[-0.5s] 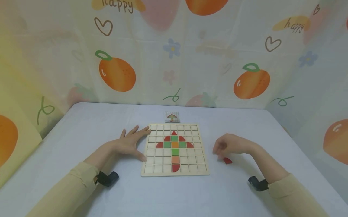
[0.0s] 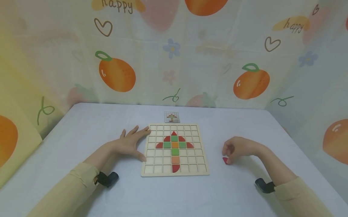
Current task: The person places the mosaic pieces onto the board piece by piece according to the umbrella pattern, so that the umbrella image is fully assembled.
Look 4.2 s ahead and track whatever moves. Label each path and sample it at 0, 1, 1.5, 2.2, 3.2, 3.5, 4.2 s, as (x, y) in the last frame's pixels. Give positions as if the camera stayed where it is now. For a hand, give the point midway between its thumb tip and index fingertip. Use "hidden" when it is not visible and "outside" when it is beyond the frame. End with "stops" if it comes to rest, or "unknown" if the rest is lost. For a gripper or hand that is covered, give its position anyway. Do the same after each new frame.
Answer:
red quarter-circle mosaic piece: (226, 160) (224, 159) (215, 153) (194, 152) (169, 167) stops
right hand: (222, 159) (220, 160) (211, 154) (189, 153) (164, 163) stops

